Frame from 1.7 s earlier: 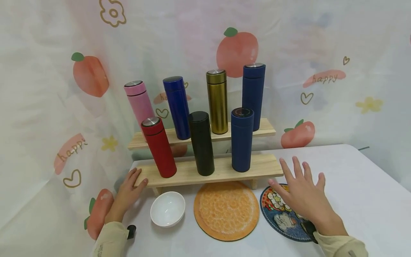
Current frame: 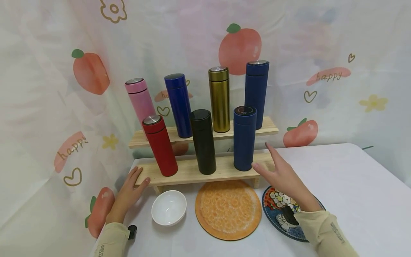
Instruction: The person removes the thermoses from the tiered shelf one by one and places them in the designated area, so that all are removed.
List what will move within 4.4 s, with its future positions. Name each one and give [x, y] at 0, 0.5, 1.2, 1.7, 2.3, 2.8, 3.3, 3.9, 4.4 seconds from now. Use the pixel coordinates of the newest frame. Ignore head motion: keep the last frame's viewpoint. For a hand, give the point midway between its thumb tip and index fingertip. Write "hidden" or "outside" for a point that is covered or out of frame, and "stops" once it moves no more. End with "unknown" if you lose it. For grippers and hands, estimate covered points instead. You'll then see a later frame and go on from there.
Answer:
navy thermos with dark display lid: [244, 138] [244, 138] [244, 139] [244, 139] [245, 140] [259, 136] [274, 131] [287, 127] [295, 133]
right hand: [266, 152] [258, 142] [252, 140] [252, 140] [253, 140] [267, 136] [281, 132] [296, 129] [303, 136]

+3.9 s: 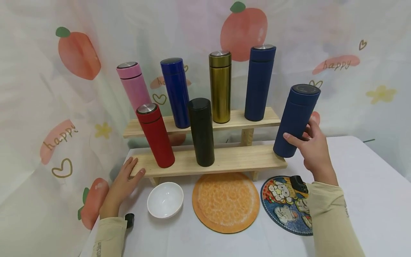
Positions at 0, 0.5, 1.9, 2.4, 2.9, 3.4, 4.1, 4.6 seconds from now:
navy thermos with dark display lid: [295, 121] [303, 128] [290, 128] stops
right hand: [300, 122] [307, 129] [296, 129] [296, 128] [313, 97] [273, 90] [221, 117] [214, 127]

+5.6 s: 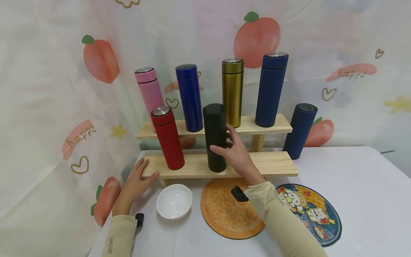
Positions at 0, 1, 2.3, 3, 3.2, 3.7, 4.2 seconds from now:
black thermos: [216, 138] [258, 133] [337, 135] [354, 144] [353, 146] [349, 150] [341, 144]
right hand: [224, 134] [267, 130] [343, 131] [362, 139] [362, 140] [359, 144] [353, 139]

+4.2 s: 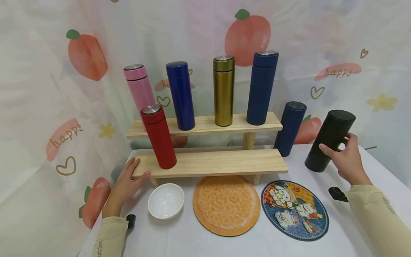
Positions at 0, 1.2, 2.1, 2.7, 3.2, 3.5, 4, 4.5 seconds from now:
black thermos: [329, 141] [316, 130] stops
right hand: [340, 136] [326, 126] [335, 120] [341, 97] [307, 93] [274, 98] [235, 112] [209, 125]

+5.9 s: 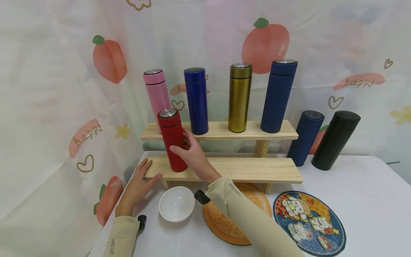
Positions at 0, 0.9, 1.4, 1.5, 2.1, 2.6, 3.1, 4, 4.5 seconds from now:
red thermos: [173, 141] [172, 141] [173, 142] [174, 143] [184, 142] [200, 141] [222, 139] [248, 139] [262, 137]
right hand: [184, 136] [178, 135] [179, 136] [180, 136] [191, 137] [207, 136] [229, 134] [256, 134] [270, 132]

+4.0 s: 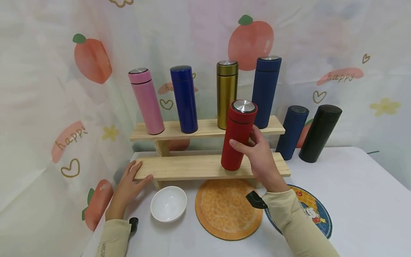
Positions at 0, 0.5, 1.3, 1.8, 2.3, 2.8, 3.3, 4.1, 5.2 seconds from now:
red thermos: [238, 136] [251, 134] [283, 132] [305, 135] [323, 138] [344, 141] [350, 146] [354, 144] [349, 138]
right hand: [244, 131] [258, 128] [289, 125] [312, 129] [330, 131] [349, 133] [356, 137] [358, 135] [356, 129]

